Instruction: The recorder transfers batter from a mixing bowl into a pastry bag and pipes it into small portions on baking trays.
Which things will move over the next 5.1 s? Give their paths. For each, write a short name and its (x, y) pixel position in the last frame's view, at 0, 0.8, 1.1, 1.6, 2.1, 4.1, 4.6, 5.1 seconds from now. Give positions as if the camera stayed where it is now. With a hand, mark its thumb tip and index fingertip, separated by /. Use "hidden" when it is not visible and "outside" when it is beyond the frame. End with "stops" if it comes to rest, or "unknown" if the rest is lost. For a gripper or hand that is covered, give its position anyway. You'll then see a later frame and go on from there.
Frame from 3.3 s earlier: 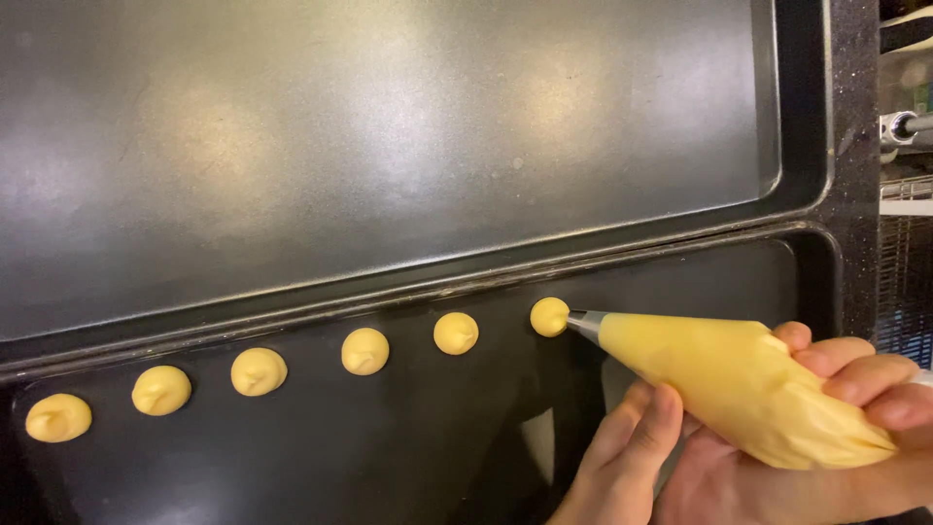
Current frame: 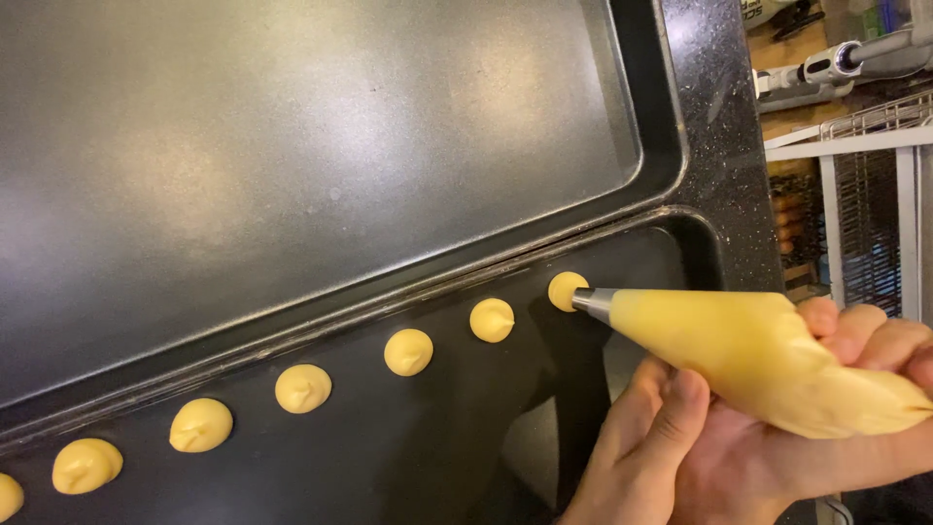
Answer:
pastry bag of yellow batter: (744, 354) (759, 490) outside outside outside outside outside outside
left hand: (679, 364)/(727, 336) outside/(756, 422) outside outside outside outside outside outside

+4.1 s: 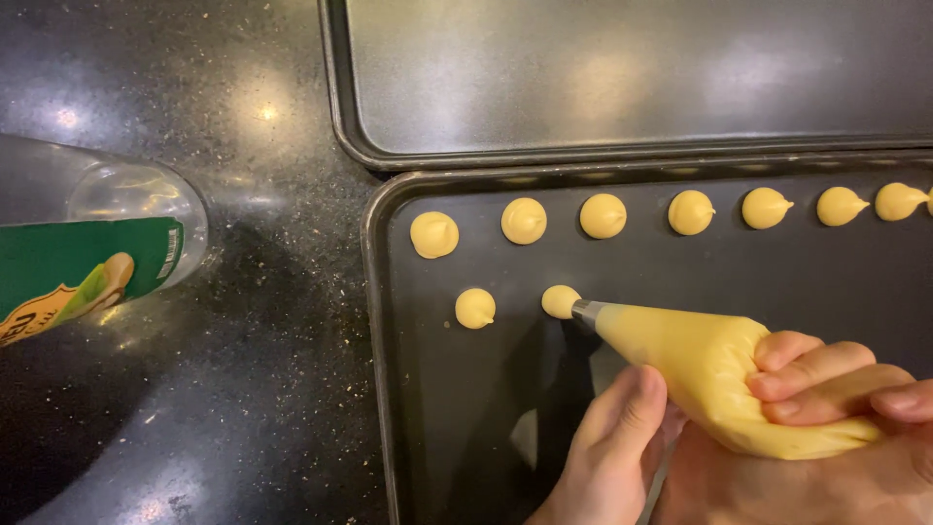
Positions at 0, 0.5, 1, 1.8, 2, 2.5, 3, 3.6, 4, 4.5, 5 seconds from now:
pastry bag of yellow batter: (725, 376) (724, 367) (793, 394) (793, 371) (799, 372) (843, 373) (834, 369) (860, 365) (859, 369) (885, 372) (890, 379)
left hand: (646, 376)/(702, 347) (656, 395)/(689, 335) (737, 417)/(755, 352) (726, 373)/(771, 350) (735, 374)/(777, 346) (782, 383)/(807, 340) (766, 366)/(814, 344) (795, 373)/(830, 350) (812, 377)/(837, 345) (826, 369)/(875, 349) (841, 376)/(885, 360)

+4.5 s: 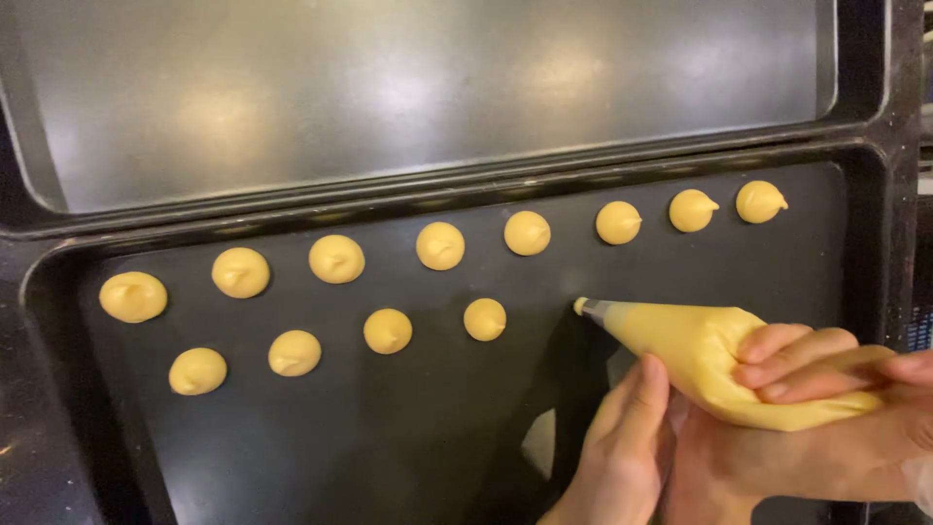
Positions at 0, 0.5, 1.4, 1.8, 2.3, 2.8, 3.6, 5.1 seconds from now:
pastry bag of yellow batter: (717, 359) (724, 365) (890, 389) hidden outside (864, 300) (763, 319) (811, 305)
left hand: (647, 361)/(706, 335) (660, 368)/(716, 346) outside unknown
right hand: outside/(860, 380) outside/(876, 389) outside unknown

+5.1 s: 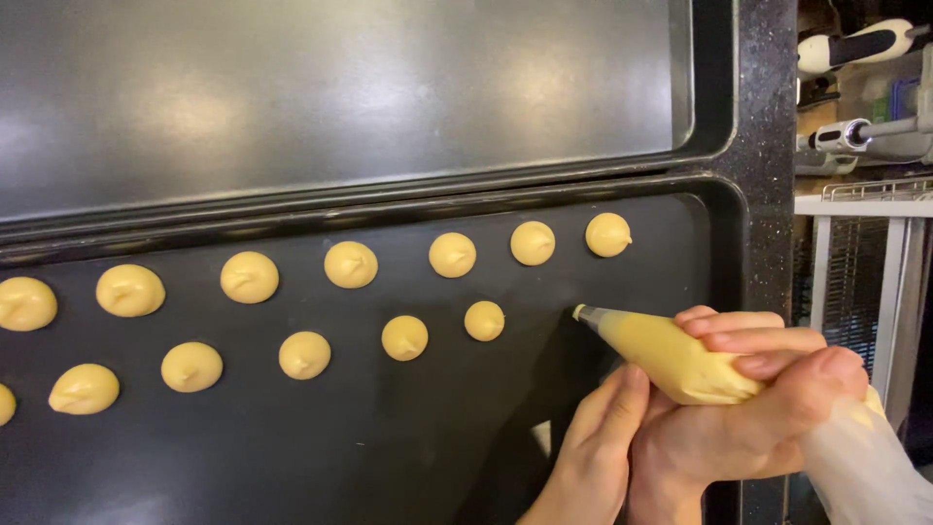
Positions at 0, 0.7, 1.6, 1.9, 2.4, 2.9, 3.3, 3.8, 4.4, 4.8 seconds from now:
pastry bag of yellow batter: (697, 360) (699, 364) (789, 374) (750, 358) (751, 358) (754, 358) (808, 475) outside outside outside
left hand: (631, 369)/(684, 350) (638, 371)/(687, 359) (716, 393)/(754, 354) (702, 376)/(738, 351) (706, 375)/(742, 351) (708, 381)/(737, 350) (748, 498)/(801, 403) outside/(215, 469) outside/(131, 489) outside/(102, 503)
right hand: (844, 380)/(746, 382) (869, 371)/(767, 381) outside/(827, 396) (929, 376)/(819, 384) outside/(822, 394) outside/(826, 387) (816, 469)/(852, 459) outside outside outside

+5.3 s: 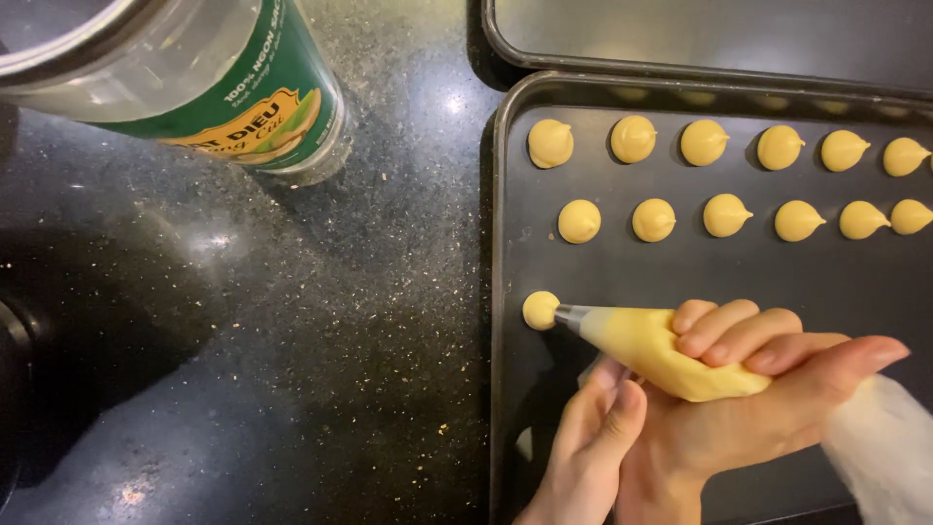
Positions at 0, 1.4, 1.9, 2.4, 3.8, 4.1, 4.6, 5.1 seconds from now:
pastry bag of yellow batter: (674, 354) (735, 351) (809, 360) (794, 343) (845, 339) (865, 340) (870, 334) (924, 361)
left hand: (629, 384)/(663, 330) (681, 362)/(716, 335) (759, 369)/(785, 328) (753, 346)/(796, 336) (805, 344)/(843, 332) (821, 347)/(852, 333) (829, 343)/(854, 324) (901, 362)/(921, 331)
right hand: (890, 378)/(764, 375) outside/(829, 374) outside/(879, 392) outside/(869, 365) outside/(932, 356) outside outside outside

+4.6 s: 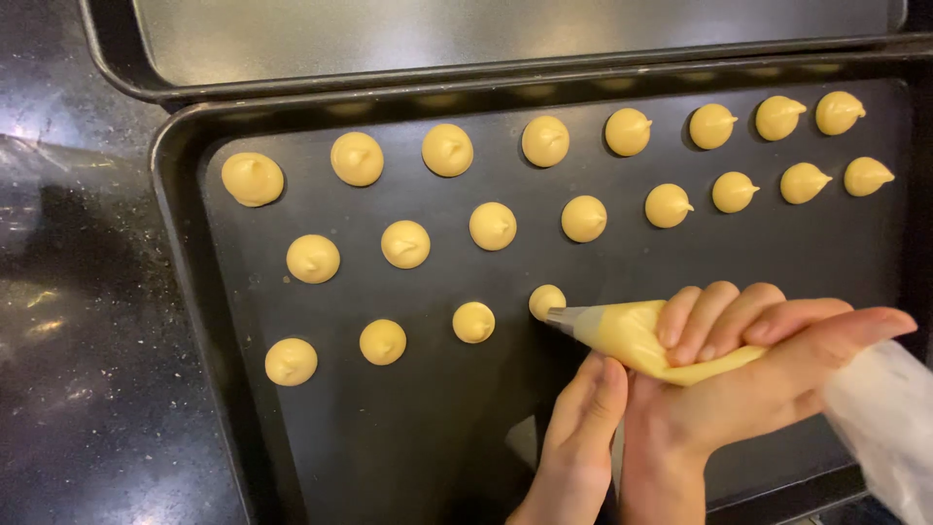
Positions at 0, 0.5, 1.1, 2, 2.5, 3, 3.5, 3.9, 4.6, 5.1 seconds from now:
pastry bag of yellow batter: (659, 344) (734, 365) (714, 332) (767, 327) outside hidden outside outside (858, 312) (846, 311)
left hand: (610, 362)/(659, 330) (667, 381)/(715, 334) (681, 352)/(721, 328) (732, 374)/(729, 333) unknown
right hand: (898, 355)/(757, 355) outside/(840, 377) outside/(797, 348) outside/(895, 336) outside unknown

